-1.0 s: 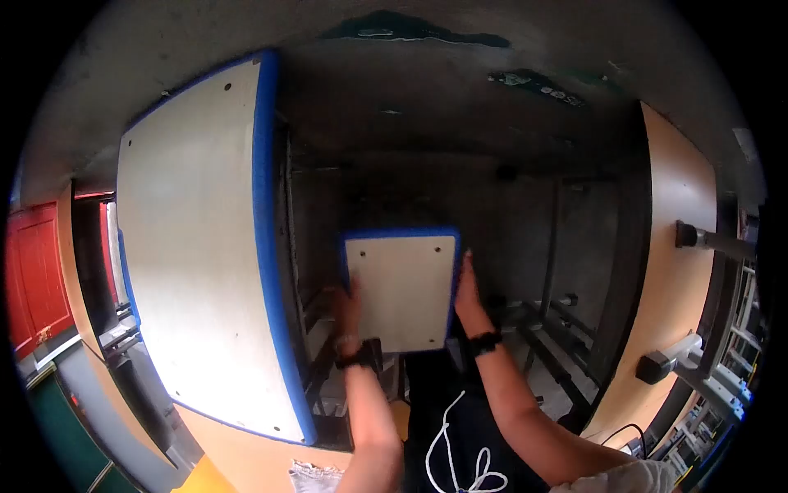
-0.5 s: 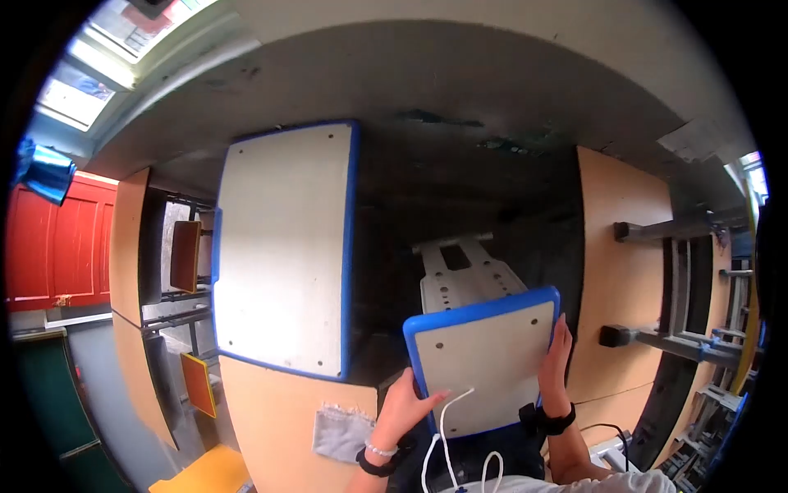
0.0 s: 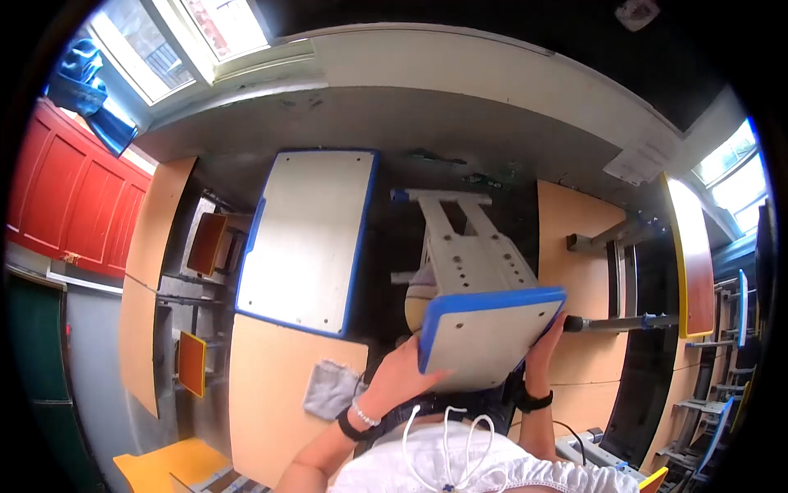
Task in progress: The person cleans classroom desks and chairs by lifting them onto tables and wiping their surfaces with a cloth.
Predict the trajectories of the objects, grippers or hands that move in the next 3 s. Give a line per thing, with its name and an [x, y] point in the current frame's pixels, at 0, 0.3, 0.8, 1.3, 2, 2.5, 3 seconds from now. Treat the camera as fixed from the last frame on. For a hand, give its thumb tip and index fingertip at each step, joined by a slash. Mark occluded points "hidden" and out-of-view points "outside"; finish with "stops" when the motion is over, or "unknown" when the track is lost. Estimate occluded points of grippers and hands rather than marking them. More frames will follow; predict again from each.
white stool with blue-edged seat: [480, 308] [479, 321] [419, 315] [334, 276] [278, 193] [237, 177] [239, 182]
left hand: [449, 372]/[420, 348] [447, 401]/[416, 367] [388, 399]/[370, 385] [321, 350]/[308, 350] [239, 225]/[248, 234] [247, 244]/[238, 255] [180, 260]/[187, 253]
right hand: [563, 314]/[546, 301] [573, 319]/[557, 298] [531, 286]/[514, 264] [419, 184]/[395, 191] [271, 80]/[278, 102] [220, 100]/[228, 111] [257, 104]/[258, 111]

